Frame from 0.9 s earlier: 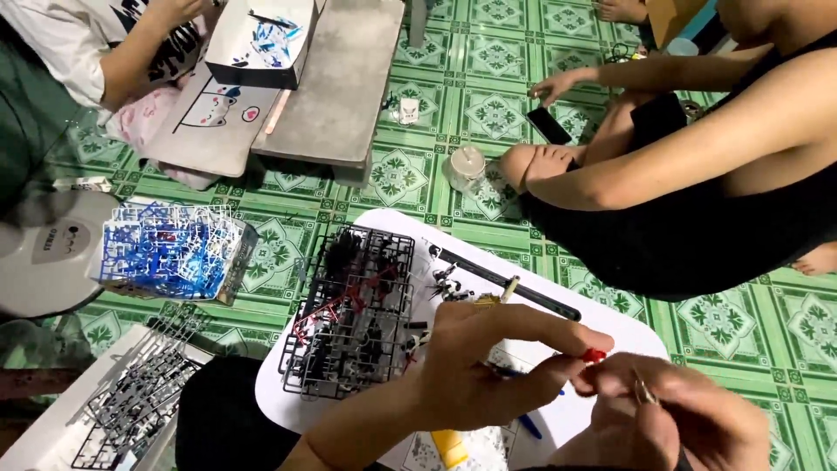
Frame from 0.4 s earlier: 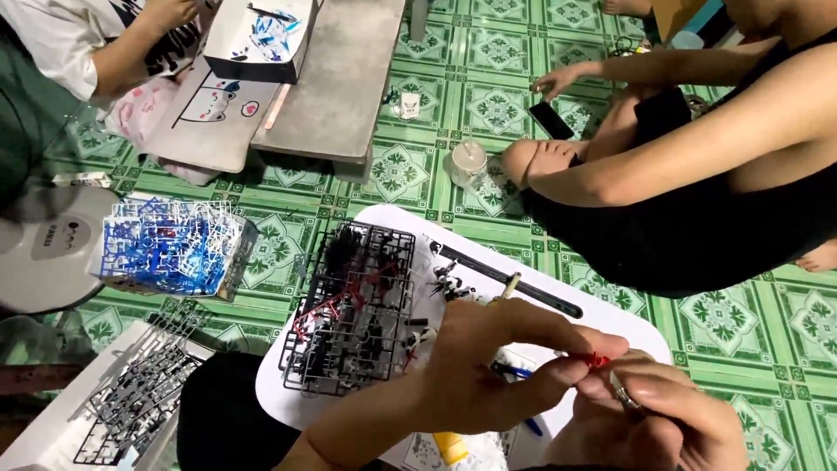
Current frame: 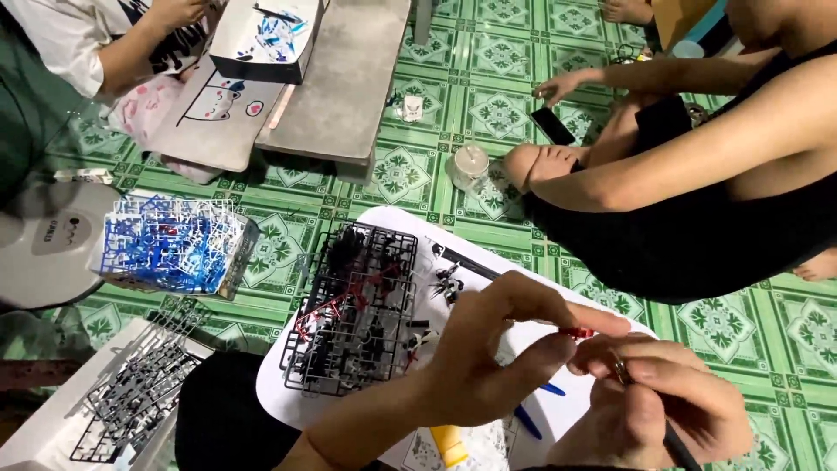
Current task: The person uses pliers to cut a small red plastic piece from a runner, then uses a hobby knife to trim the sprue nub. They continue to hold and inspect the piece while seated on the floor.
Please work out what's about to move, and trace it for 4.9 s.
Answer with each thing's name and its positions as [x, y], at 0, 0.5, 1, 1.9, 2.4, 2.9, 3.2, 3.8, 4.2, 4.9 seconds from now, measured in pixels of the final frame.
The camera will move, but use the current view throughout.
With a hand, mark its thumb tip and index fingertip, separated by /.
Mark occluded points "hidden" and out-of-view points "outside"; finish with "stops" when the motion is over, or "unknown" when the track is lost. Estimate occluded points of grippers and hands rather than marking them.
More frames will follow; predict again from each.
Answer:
small red plastic piece: [578, 334] [569, 315] [579, 321] [597, 344] [595, 344] [595, 343] [595, 343] [587, 339] stops
black-handled hobby knife: [650, 411] [655, 403] [686, 425] [646, 417] [640, 415] [639, 413] [638, 414] [628, 417] [618, 416] [618, 422]
left hand: [566, 342]/[559, 318] [551, 324]/[551, 307] [562, 326]/[559, 311] [566, 354]/[571, 331] [565, 354]/[568, 336] [569, 355]/[570, 337] [567, 352]/[571, 337] [570, 359]/[571, 333] [575, 364]/[569, 338] [575, 362]/[573, 343]
right hand: [647, 384]/[641, 377] [621, 373]/[631, 371] [669, 395]/[660, 379] [639, 398]/[627, 371] [625, 386]/[623, 371] [621, 379]/[622, 367] [621, 385]/[614, 366] [618, 405]/[635, 370] [609, 389]/[615, 372] [602, 388]/[615, 367]

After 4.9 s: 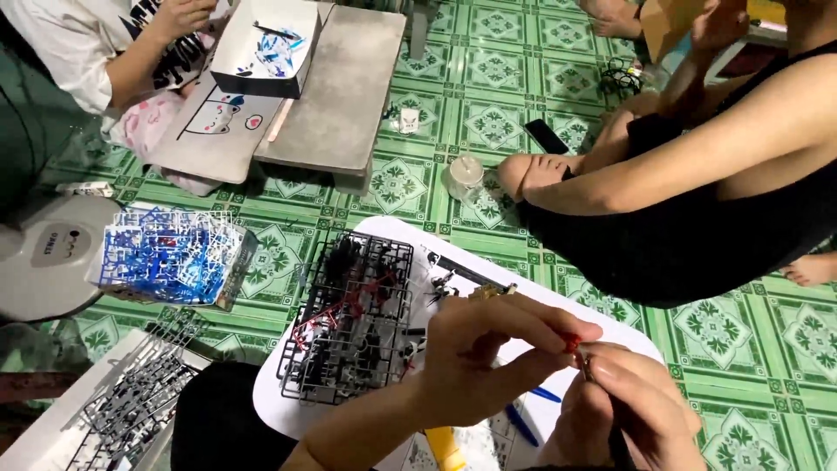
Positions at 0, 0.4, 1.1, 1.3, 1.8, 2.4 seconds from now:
small red plastic piece: [572, 343] [584, 350] [583, 360] stops
black-handled hobby knife: [604, 419] [651, 421] [633, 422] [631, 424] [626, 424] [624, 423]
right hand: [588, 385]/[602, 364] [638, 400]/[625, 379] [631, 411]/[614, 379] [629, 414]/[611, 380] [617, 406]/[613, 377] [610, 411]/[610, 369]

